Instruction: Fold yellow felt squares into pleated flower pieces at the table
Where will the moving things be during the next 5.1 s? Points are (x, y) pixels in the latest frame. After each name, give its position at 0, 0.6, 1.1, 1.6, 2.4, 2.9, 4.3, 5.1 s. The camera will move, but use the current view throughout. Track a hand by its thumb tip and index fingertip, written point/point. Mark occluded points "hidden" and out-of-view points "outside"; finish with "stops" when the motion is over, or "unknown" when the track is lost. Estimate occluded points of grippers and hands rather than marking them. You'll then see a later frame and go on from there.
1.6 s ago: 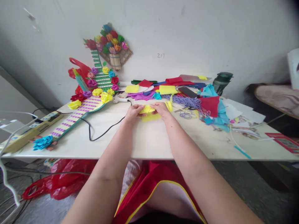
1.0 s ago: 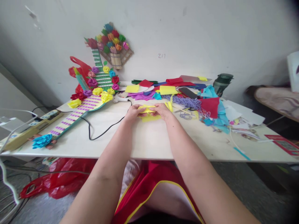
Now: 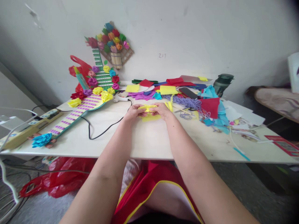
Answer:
left hand: (147, 109)/(145, 108) (143, 109)/(143, 106) (142, 108)/(143, 106) (141, 107)/(144, 106) (147, 110)/(143, 112) (144, 106)/(141, 109) (147, 105)/(142, 115) (150, 110)/(146, 113)
right hand: (148, 109)/(150, 107) (148, 109)/(149, 106) (149, 108)/(150, 106) (150, 109)/(150, 107) (150, 111)/(148, 108) (156, 102)/(154, 101) (154, 101)/(157, 105) (145, 105)/(151, 109)

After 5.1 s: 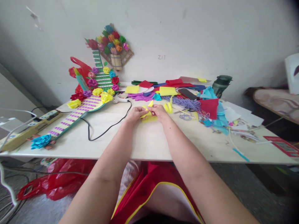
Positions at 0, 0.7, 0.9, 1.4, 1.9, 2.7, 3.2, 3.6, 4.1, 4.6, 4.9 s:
left hand: (150, 111)/(146, 114) (150, 113)/(146, 115) (150, 114)/(146, 115) (149, 111)/(145, 114) (149, 112)/(146, 115) (151, 114)/(147, 114) (150, 111)/(146, 113) (149, 110)/(146, 113) (150, 110)/(143, 115) (148, 107)/(143, 113) (141, 102)/(139, 109)
right hand: (145, 106)/(151, 110) (152, 102)/(155, 106) (155, 101)/(157, 105) (145, 106)/(149, 110) (146, 103)/(151, 108) (150, 104)/(154, 109) (147, 103)/(150, 109) (147, 104)/(152, 110) (149, 104)/(153, 109) (153, 100)/(158, 106) (152, 108)/(156, 109)

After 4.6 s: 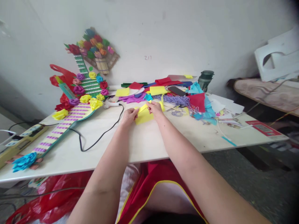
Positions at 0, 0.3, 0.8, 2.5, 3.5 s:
yellow pleated flower piece: (143, 108) (140, 110) (135, 108) hidden (153, 107)
left hand: (140, 109)/(136, 115) (133, 104)/(131, 112) (137, 107)/(137, 110) stops
right hand: (145, 101)/(150, 106) (144, 109)/(148, 109) (139, 109)/(140, 111) unknown

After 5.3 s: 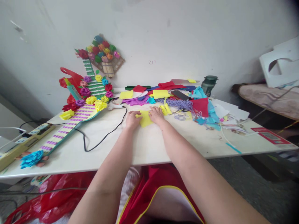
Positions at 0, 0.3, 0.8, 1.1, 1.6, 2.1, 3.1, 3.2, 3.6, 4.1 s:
right hand: (149, 114)/(148, 113) (149, 114)/(148, 112) (144, 112)/(141, 109) (151, 105)/(149, 105) (147, 111)/(148, 112) (148, 110)/(149, 111) (146, 114)/(148, 114) (146, 115)/(148, 114) (147, 114)/(147, 113) (148, 113)/(147, 111)

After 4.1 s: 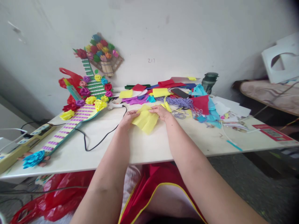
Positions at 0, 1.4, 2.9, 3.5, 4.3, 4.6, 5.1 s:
left hand: (141, 114)/(143, 111) (139, 113)/(141, 111) (140, 112)/(140, 114) (144, 116)/(141, 117) (145, 119)/(142, 118) (145, 116)/(142, 118) (143, 112)/(141, 117)

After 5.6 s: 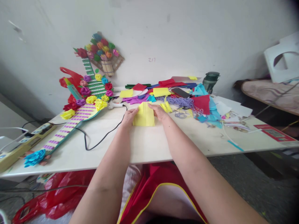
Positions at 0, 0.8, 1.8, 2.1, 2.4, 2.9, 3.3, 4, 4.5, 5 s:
yellow felt square: (144, 115) (144, 115) (145, 117) (144, 119) stops
right hand: (147, 103)/(146, 108) (142, 112)/(144, 111) (145, 109)/(145, 105) (147, 109)/(146, 102) (145, 111)/(144, 106) (145, 111)/(144, 109) (146, 111)/(146, 111) (144, 109)/(147, 112) (144, 109)/(147, 112) (146, 107)/(148, 110)

